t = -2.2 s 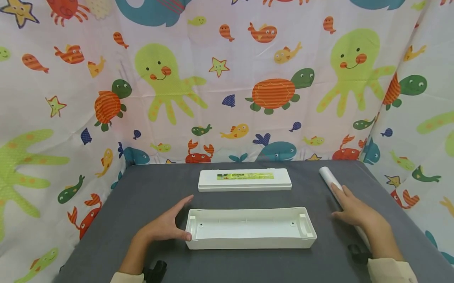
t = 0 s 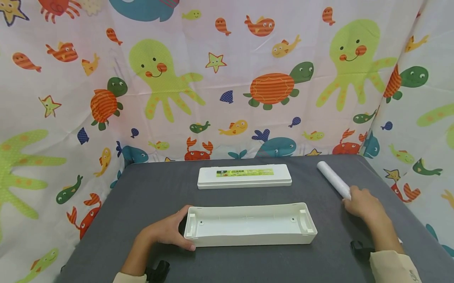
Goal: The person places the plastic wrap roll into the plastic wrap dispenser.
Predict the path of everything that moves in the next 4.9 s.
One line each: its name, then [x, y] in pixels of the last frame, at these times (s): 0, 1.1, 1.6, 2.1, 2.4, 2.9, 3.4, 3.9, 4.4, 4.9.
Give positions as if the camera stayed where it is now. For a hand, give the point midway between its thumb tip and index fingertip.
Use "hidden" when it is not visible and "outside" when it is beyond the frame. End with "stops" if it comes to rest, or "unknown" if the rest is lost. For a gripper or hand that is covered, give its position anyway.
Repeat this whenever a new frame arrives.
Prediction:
white plastic wrap roll: [353, 198] [355, 195] [356, 193] [357, 190] [356, 189] [357, 186] [357, 184] [356, 182] stops
right hand: [348, 197] [349, 191] [350, 190] [349, 188] [349, 187] [348, 184] [347, 182] [345, 179] stops

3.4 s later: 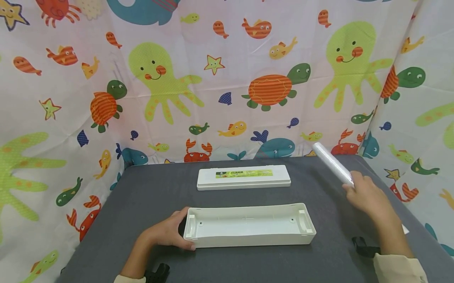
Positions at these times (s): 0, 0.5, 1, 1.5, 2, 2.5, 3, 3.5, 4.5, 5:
white plastic wrap roll: [355, 184] [354, 182] [353, 181] [351, 180] [347, 179] [344, 177] [345, 175] [347, 172] [342, 167] [339, 165]
right hand: [345, 182] [343, 179] [342, 178] [340, 178] [336, 176] [333, 175] [333, 173] [334, 170] [328, 164] [325, 163]

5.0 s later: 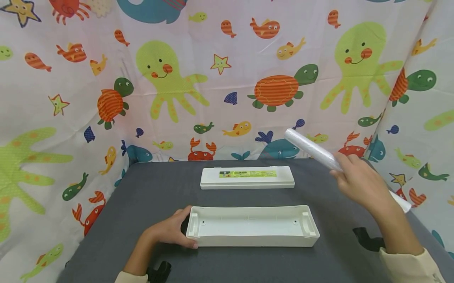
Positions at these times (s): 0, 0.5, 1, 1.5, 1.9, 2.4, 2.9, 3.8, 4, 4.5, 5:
white plastic wrap roll: [345, 168] [340, 169] [338, 169] [335, 171] [332, 172] [330, 174] [327, 174] [317, 173] [314, 173] [303, 174] [296, 177]
right hand: [331, 165] [328, 166] [326, 167] [323, 168] [320, 169] [317, 172] [315, 172] [306, 173] [304, 174] [296, 175] [290, 177]

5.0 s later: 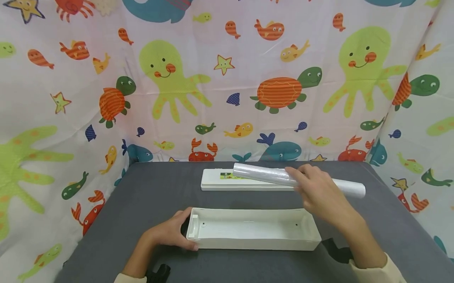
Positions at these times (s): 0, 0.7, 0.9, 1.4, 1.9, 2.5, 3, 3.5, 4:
white plastic wrap roll: [299, 179] [293, 181] [290, 182] [286, 185] [281, 186] [276, 189] [273, 192] [269, 195] [267, 199]
right hand: [293, 180] [287, 182] [284, 183] [280, 184] [276, 186] [271, 189] [269, 192] [266, 194] [263, 198]

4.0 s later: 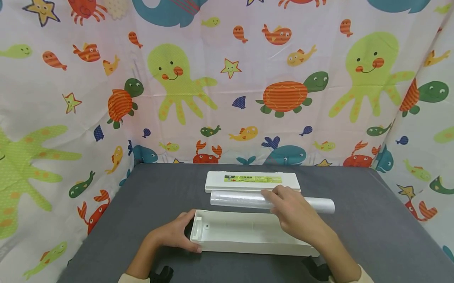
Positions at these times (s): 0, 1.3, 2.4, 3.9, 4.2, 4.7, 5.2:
white plastic wrap roll: [272, 202] [266, 209] [261, 218] [258, 223] stops
right hand: [268, 201] [262, 209] [257, 218] [253, 223] stops

